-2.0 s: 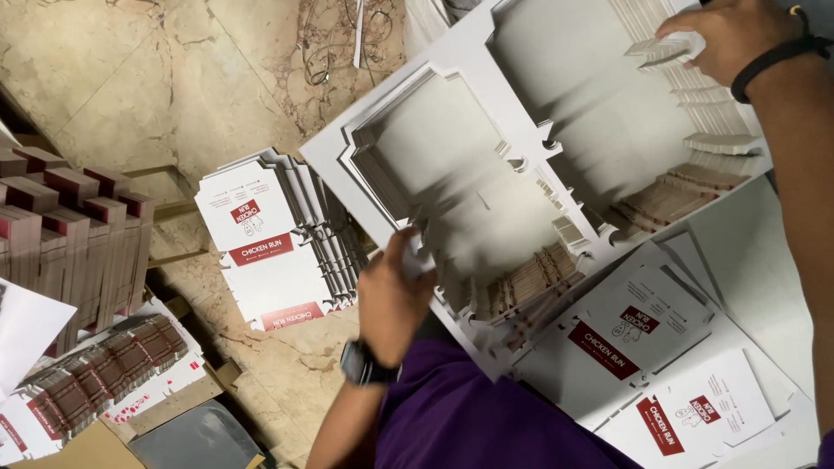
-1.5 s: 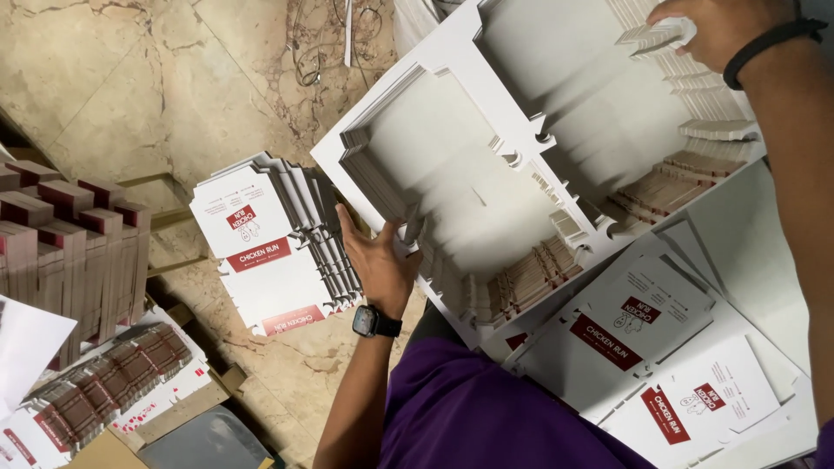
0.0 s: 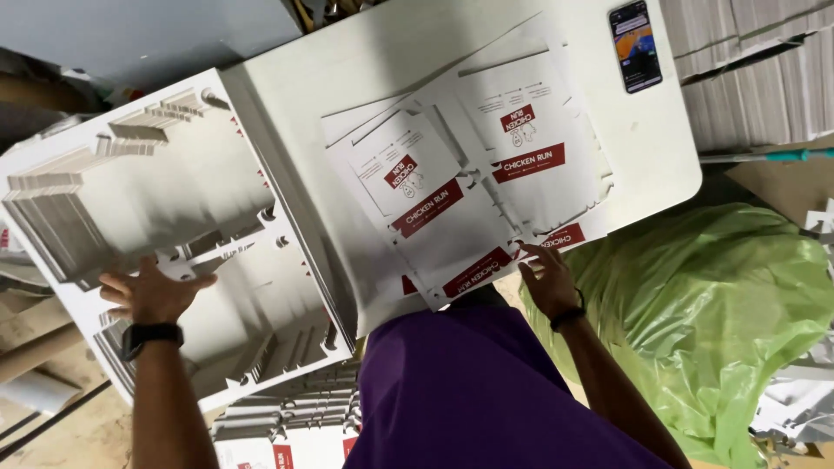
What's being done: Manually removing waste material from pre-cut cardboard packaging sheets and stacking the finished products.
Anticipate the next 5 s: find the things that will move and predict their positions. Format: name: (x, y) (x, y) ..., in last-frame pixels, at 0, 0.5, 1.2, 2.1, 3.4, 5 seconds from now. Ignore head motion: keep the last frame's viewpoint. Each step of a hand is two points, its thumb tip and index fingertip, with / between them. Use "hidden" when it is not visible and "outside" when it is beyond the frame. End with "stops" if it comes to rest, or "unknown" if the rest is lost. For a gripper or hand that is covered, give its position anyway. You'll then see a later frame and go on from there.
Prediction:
white cardboard waste frame: (472, 176) (472, 176) (472, 176) (472, 176) (474, 185) (472, 152)
left hand: (217, 276)/(152, 258) (221, 255)/(172, 255) (210, 267)/(167, 270) (214, 272)/(130, 252) (397, 272)/(388, 249) (391, 318)/(382, 310)
right hand: (521, 264)/(521, 247) (541, 285)/(542, 270) (527, 296)/(528, 281) (520, 301)/(520, 288) (589, 231)/(595, 219) (631, 46)/(651, 29)

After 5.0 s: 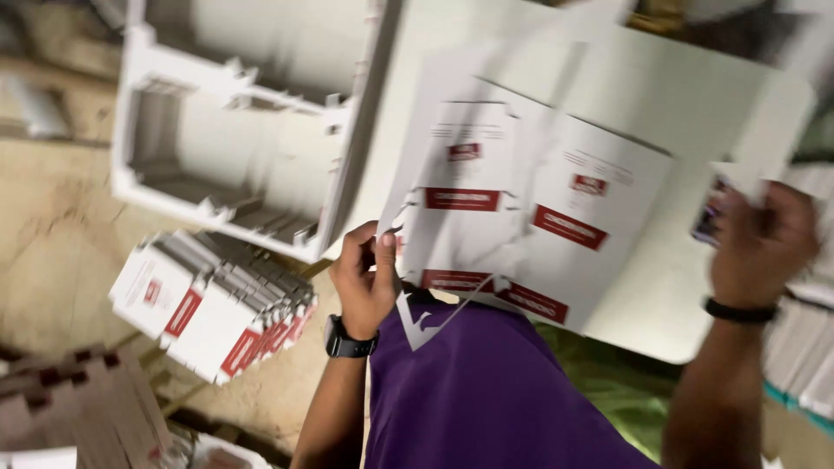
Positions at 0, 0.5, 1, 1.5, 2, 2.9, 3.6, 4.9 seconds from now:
white cardboard waste frame: (543, 176) (300, 75) (282, 71) (292, 91) (253, 80) (291, 92) (286, 90) (266, 82)
left hand: (387, 240)/(383, 230) (168, 242)/(172, 237) (170, 226)/(172, 227) (173, 221)/(177, 222) (196, 228)/(197, 228) (204, 220)/(206, 224) (225, 196)/(169, 181) (220, 208)/(198, 194)

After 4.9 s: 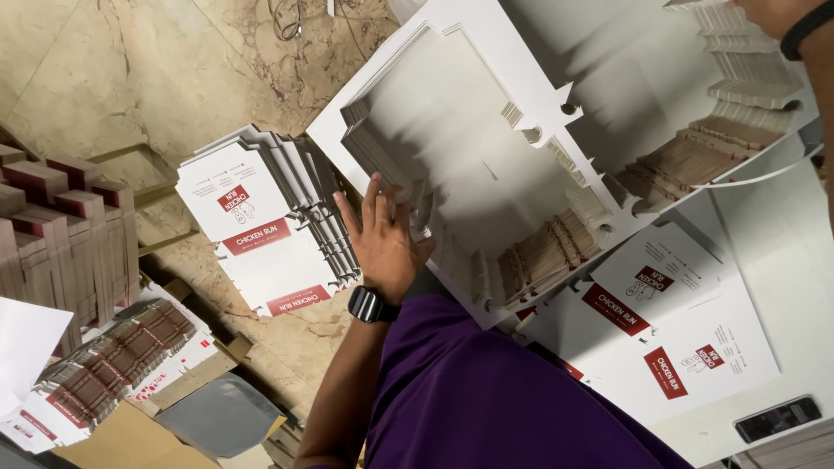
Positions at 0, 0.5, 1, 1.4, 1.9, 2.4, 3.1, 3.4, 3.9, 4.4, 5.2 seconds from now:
white cardboard waste frame: (553, 124) (554, 124) (539, 113) (539, 113) (546, 113) (545, 116) (534, 108) (524, 105) (520, 100) stops
left hand: (422, 234)/(412, 209) (426, 230)/(417, 201) (437, 228)/(414, 204) (429, 230)/(411, 207) (434, 229)/(410, 205) (458, 233)/(428, 184) (347, 127)/(318, 81) (355, 135)/(329, 97) (358, 134)/(321, 120) (351, 129)/(319, 110) (344, 136)/(311, 95)

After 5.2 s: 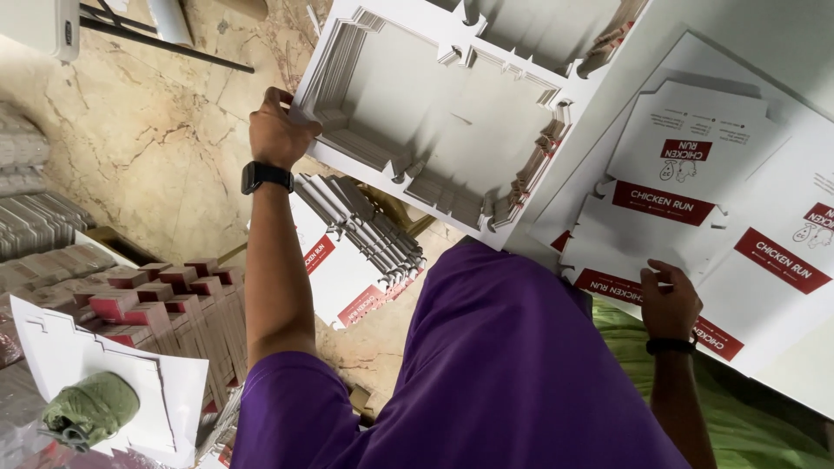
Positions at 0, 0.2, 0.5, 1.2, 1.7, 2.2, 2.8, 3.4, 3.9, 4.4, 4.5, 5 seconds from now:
bunch of cut Chicken Run box blanks: (662, 205) (662, 205) (662, 205) (662, 205) (662, 205) (662, 205) (662, 205) (662, 205) (662, 205) (652, 197) (645, 200) (629, 195)
left hand: (324, 125)/(293, 105) (321, 129)/(302, 113) (316, 123)/(288, 104) (326, 131)/(306, 106) (328, 128)/(312, 108) (337, 52)/(315, 29) (327, 51)/(322, 38) (484, 57)/(490, 16) (536, 84)/(544, 75) (578, 146)/(615, 122) (606, 240)/(624, 223) (579, 249)/(564, 219)
right hand: (649, 271)/(651, 265) (647, 272)/(649, 265) (644, 272)/(647, 265) (639, 270)/(641, 263) (637, 269)/(638, 263) (646, 273)/(647, 267) (629, 294)/(636, 290) (640, 295)/(642, 291) (636, 322)/(667, 330) (668, 285)/(708, 287) (670, 278)/(708, 277) (653, 271)/(662, 276)

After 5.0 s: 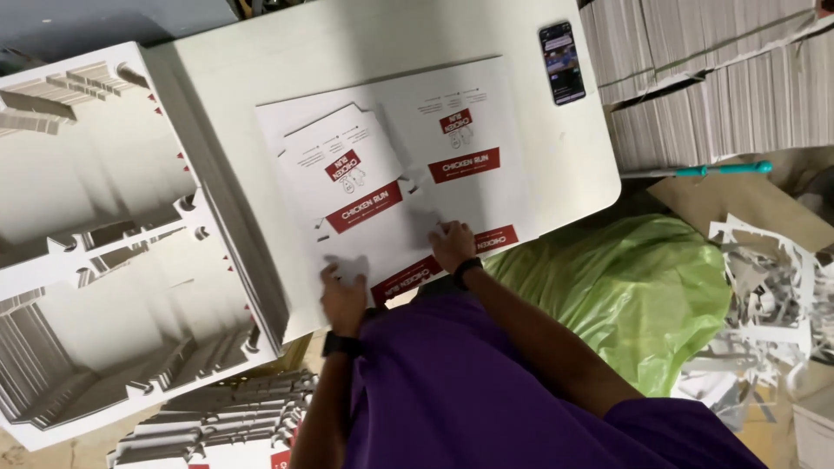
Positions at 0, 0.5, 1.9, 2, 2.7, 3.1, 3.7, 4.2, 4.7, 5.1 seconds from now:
bunch of cut Chicken Run box blanks: (364, 208) (392, 221) outside outside outside stops
bunch of printed Chicken Run sheets: (407, 180) (407, 180) (407, 180) (407, 180) (407, 180) (407, 180) (407, 180) (392, 183) (392, 183) (391, 195)
left hand: (363, 278)/(337, 267) (408, 254)/(399, 267) outside outside outside outside (587, 299)/(571, 308) (450, 255)/(447, 265) (450, 252)/(449, 257) (451, 266)/(446, 268)
right hand: (427, 237)/(441, 230) (446, 239)/(449, 229) (519, 286)/(511, 288) (528, 297)/(519, 301) (486, 310)/(489, 297) (523, 245)/(526, 231) (509, 221)/(521, 209) (508, 219)/(516, 219) (513, 218)/(515, 215) (494, 128)/(493, 129)

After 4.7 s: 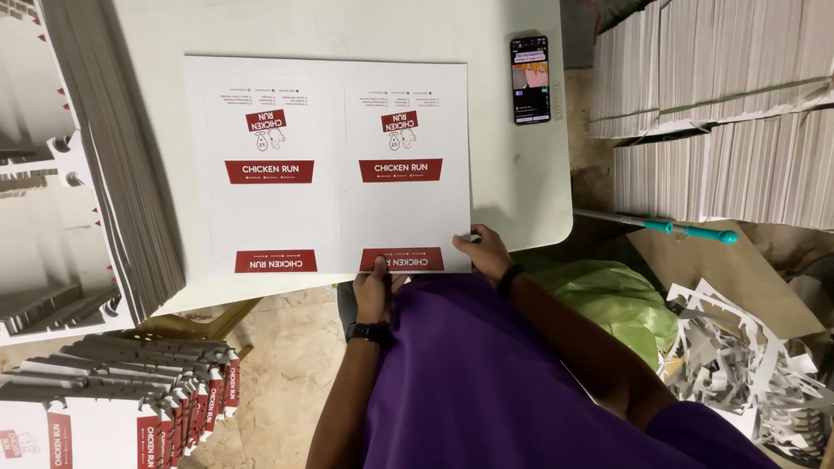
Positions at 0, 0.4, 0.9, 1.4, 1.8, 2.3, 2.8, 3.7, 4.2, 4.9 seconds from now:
bunch of printed Chicken Run sheets: (336, 169) (337, 182) (325, 181) (325, 179) (326, 172) (326, 174) (324, 173) (327, 172) (329, 171) (320, 176)
left hand: (382, 255)/(385, 259) (378, 270)/(377, 270) (382, 254)/(381, 260) (436, 117)/(373, 75) (428, 118)/(361, 80) (431, 114)/(363, 80) (408, 128)/(362, 89) (437, 171)/(397, 113) (437, 171)/(399, 128) (438, 215)/(419, 151)
right hand: (453, 234)/(462, 231) (459, 135)/(464, 136) (439, 112)/(445, 117) (438, 113)/(448, 117) (430, 111)/(441, 121) (427, 83)/(440, 88) (403, 114)/(410, 106) (446, 94)/(432, 141) (441, 106)/(437, 151) (425, 126)/(416, 161)

